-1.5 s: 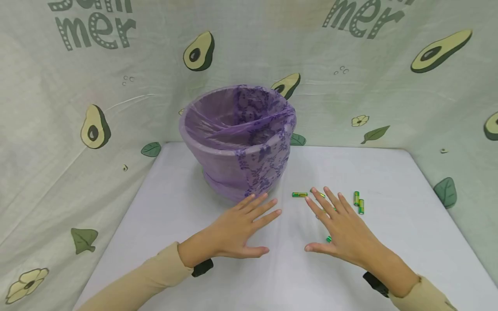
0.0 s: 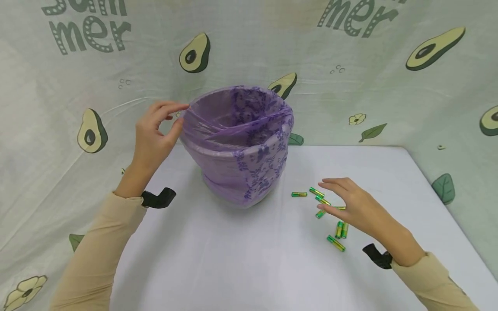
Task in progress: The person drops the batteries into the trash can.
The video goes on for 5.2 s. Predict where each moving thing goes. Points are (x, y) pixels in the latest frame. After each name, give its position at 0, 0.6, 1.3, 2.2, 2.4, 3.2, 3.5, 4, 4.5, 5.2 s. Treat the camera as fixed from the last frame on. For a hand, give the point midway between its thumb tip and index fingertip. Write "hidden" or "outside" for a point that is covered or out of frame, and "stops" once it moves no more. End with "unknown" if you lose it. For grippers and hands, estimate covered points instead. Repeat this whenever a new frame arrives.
green and gold battery: (360, 204) (360, 204) (360, 204) (360, 204) (360, 203) (359, 201) (360, 201) (363, 198) (355, 170) (311, 129)
left hand: (182, 110) (171, 109) (181, 116) stops
right hand: (325, 198) (339, 188) (359, 192) (367, 203) (367, 207) (371, 212) (373, 210) (375, 201) (369, 173) (324, 128)

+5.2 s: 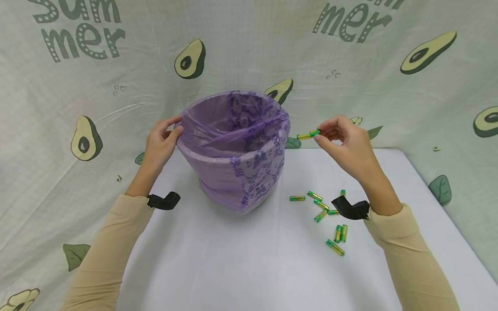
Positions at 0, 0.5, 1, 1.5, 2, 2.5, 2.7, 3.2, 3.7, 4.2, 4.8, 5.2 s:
green and gold battery: (308, 135) (273, 128) hidden hidden hidden hidden hidden hidden hidden hidden hidden hidden
right hand: (321, 133) (282, 124) (279, 131) (299, 132) (329, 148) (353, 172) (356, 180) (350, 199) (349, 213) (346, 216) (346, 220) (346, 220)

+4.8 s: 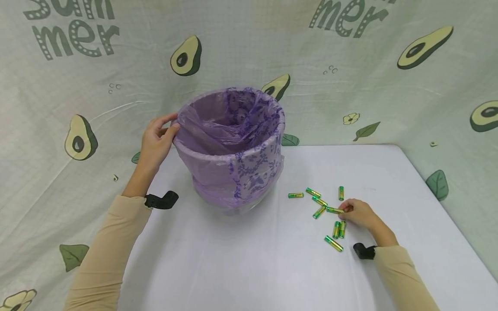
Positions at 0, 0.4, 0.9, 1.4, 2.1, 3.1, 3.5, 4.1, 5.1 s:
green and gold battery: (335, 210) (335, 210) (335, 209) (335, 198) (322, 166) (236, 146) hidden hidden hidden
right hand: (344, 216) (344, 216) (343, 212) (342, 198) (330, 163) (257, 81) (271, 96) (303, 116) (332, 164)

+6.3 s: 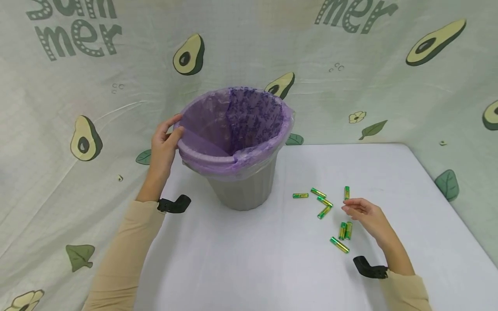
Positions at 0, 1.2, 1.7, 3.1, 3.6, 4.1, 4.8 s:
green and gold battery: (349, 231) (348, 230) (348, 227) (328, 182) (303, 149) (276, 130) hidden
right hand: (350, 207) (352, 230) (352, 230) (334, 178) (311, 144) (283, 125) (275, 130)

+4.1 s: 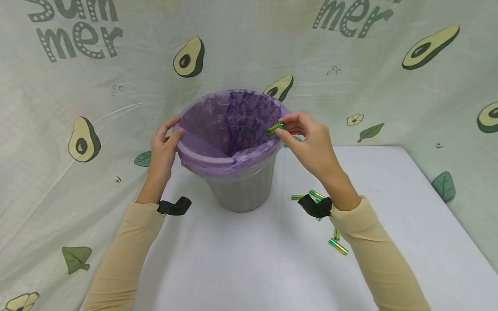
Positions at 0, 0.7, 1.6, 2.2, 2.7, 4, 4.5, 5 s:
right hand: (282, 126) (274, 131) (285, 137) (321, 160) (338, 197) (344, 251) (345, 252) (343, 245)

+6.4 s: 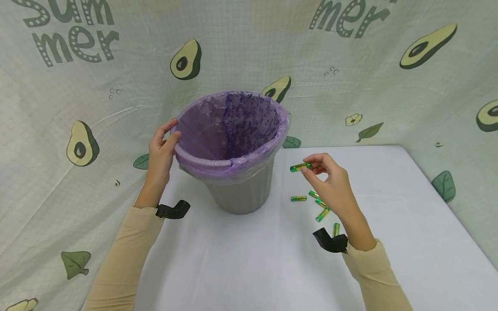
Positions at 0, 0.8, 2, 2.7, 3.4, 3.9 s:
green and gold battery: (301, 167) (256, 146) hidden hidden hidden hidden
right hand: (307, 166) (259, 144) (261, 160) (327, 180) (343, 205) (341, 219)

